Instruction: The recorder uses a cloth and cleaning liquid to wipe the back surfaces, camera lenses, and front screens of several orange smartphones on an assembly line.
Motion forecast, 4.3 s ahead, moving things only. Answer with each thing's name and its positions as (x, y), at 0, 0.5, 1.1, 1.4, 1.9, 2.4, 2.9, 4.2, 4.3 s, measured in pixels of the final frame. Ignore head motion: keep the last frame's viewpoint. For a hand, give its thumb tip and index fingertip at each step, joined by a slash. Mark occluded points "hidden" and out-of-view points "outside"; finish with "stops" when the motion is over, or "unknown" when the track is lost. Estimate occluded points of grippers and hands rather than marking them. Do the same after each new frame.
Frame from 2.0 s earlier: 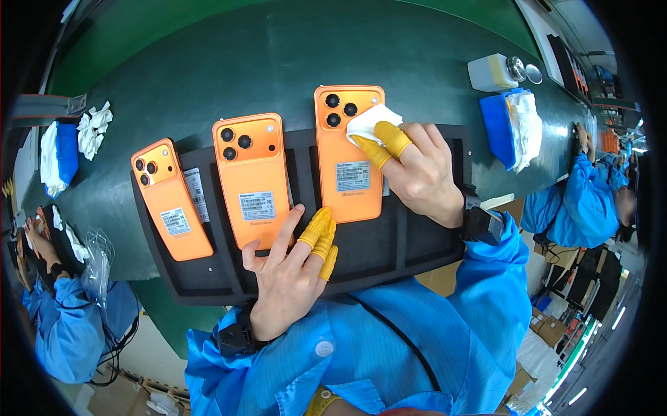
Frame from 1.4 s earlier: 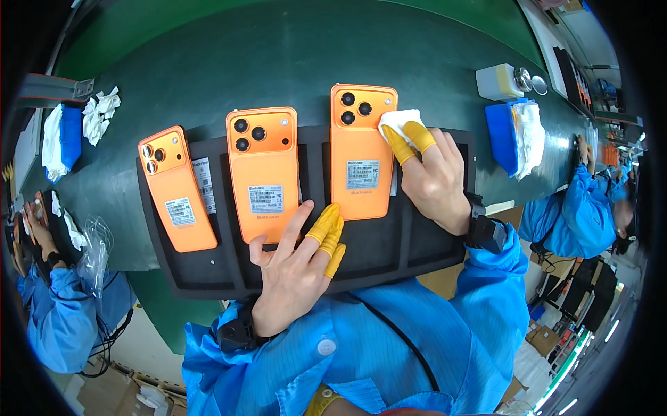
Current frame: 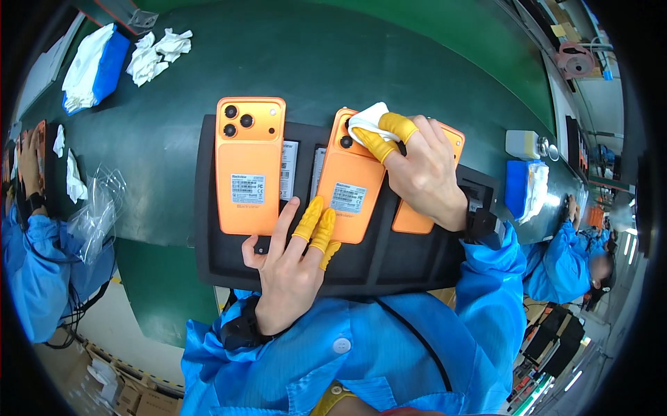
white wiping cloth: (370, 122) (537, 196) (500, 191) stops
white wiping cloth: hidden hidden hidden (522, 188) (527, 194) (444, 277) (390, 220) (535, 164) (541, 167)
left hand: (325, 246)/(320, 233) (337, 282)/(339, 260) (345, 291)/(354, 265) (344, 290)/(355, 266) (348, 282)/(363, 264) (416, 259)/(419, 225) (361, 225)/(367, 206) (371, 295)/(384, 272) (366, 298)/(382, 274)
right hand: (385, 155)/(375, 135) (518, 204)/(529, 193) (524, 205)/(530, 202) (524, 196)/(526, 193) (536, 206)/(536, 195) (447, 245)/(433, 241) (418, 220)/(413, 159) (533, 169)/(540, 157) (541, 170)/(548, 159)

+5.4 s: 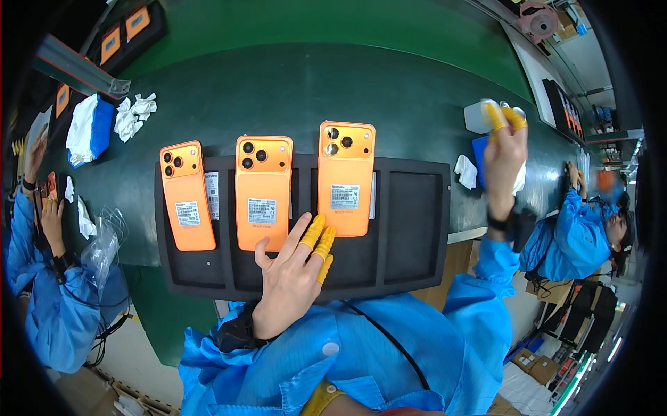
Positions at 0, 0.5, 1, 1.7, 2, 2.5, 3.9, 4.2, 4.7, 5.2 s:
white wiping cloth: (502, 112) (354, 139) (349, 140) (359, 145) (362, 143) (352, 150) (382, 139) (375, 137) (383, 147) (511, 117)
left hand: (325, 262)/(324, 243) (321, 262)/(328, 249) (318, 262)/(328, 248) (316, 261)/(325, 251) (318, 259)/(326, 249) (317, 259)/(326, 248) (316, 262)/(324, 253) (316, 261)/(325, 251) (317, 259)/(323, 252) (252, 254)/(241, 226)
right hand: (493, 133)/(490, 112) (366, 173)/(354, 154) (363, 172)/(351, 150) (372, 180)/(362, 160) (372, 178)/(361, 156) (366, 187)/(354, 167) (396, 156)/(379, 140) (382, 167)/(375, 148) (390, 172)/(380, 153) (506, 136)/(507, 117)

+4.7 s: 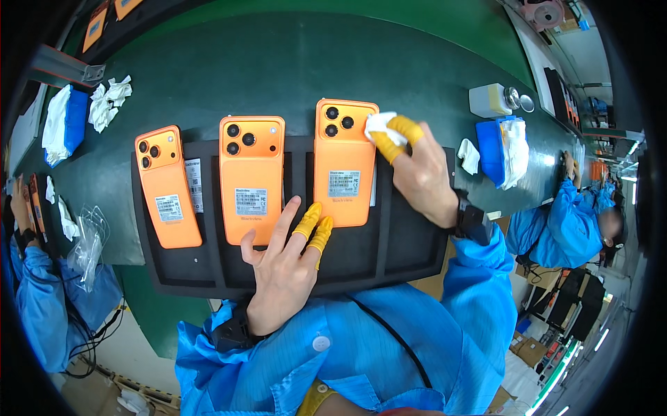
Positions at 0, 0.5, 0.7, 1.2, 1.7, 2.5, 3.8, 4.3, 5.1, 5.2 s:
white wiping cloth: (381, 127) (515, 104) (522, 102) (284, 126) (264, 127) (273, 126) (278, 140) (280, 134) (278, 133) (280, 138)
left hand: (309, 248)/(316, 240) (240, 245)/(226, 216) (253, 250)/(226, 211) (265, 249)/(249, 227) (273, 252)/(256, 223) (267, 248)/(258, 229) (266, 249)/(258, 232) (265, 248)/(257, 230) (267, 248)/(256, 228) (265, 247)/(253, 227)
right hand: (388, 154)/(379, 134) (509, 123)/(511, 104) (513, 122)/(516, 96) (307, 159)/(281, 134) (287, 155)/(267, 136) (290, 161)/(272, 140) (299, 174)/(276, 155) (296, 165)/(275, 144) stops

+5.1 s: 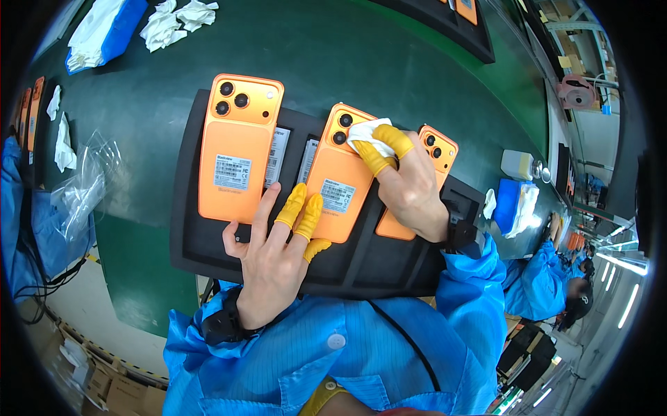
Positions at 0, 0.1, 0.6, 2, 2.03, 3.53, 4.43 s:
white wiping cloth: (368, 135) (368, 141) (374, 148) (368, 148) (372, 147) (374, 172) (538, 167)
left hand: (312, 240)/(307, 218) (311, 239)/(306, 216) (313, 240)/(307, 220) (314, 243)/(305, 211) (314, 243)/(306, 211) (312, 240)/(305, 202) (247, 240)/(204, 194)
right hand: (371, 168)/(363, 142) (374, 172)/(366, 147) (376, 183)/(369, 157) (375, 180)/(366, 157) (377, 178)/(368, 154) (380, 193)/(375, 173) (529, 180)/(535, 160)

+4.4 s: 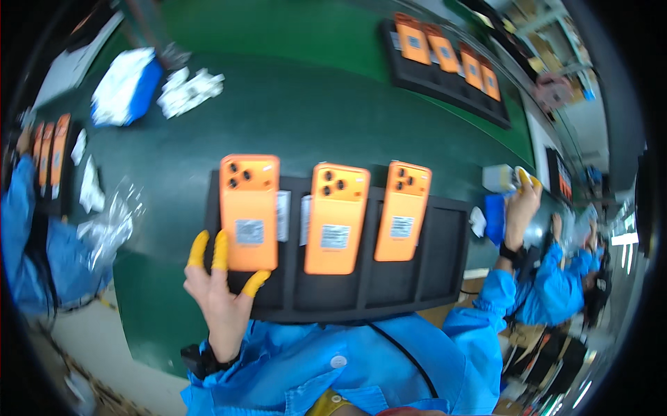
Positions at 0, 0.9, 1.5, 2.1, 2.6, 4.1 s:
white wiping cloth: (523, 177) (266, 160) (269, 180) (269, 182) (276, 162) (271, 175)
left hand: (261, 277)/(223, 236) (274, 278)/(240, 245) (274, 279)/(240, 244) (267, 274)/(239, 243) (268, 275)/(237, 241) (269, 278)/(231, 241)
right hand: (517, 192)/(519, 170) (283, 189)/(266, 170) (287, 213)/(266, 195) (287, 213)/(267, 193) (291, 192)/(274, 171) (287, 206)/(269, 188)

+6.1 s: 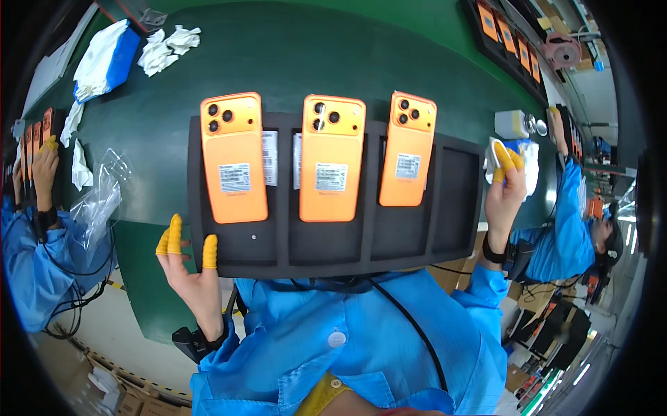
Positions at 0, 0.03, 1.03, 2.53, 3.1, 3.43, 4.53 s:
white wiping cloth: (498, 154) (502, 161) (491, 209) (419, 130) (371, 58) (397, 22) (378, 20)
black tray with three orange phones: (338, 196) (338, 196) (363, 204) outside stops
left hand: (210, 242)/(181, 221) (208, 245)/(180, 225) (170, 237)/(169, 222) (299, 50)/(284, 33) (207, 68)/(181, 47) (102, 268)/(89, 260) (125, 358)/(119, 355)
right hand: (495, 168)/(494, 149) (500, 175)/(501, 157) (492, 219)/(498, 207) (425, 140)/(415, 125) (385, 59)/(376, 51) (407, 23)/(399, 15) (385, 19)/(379, 10)

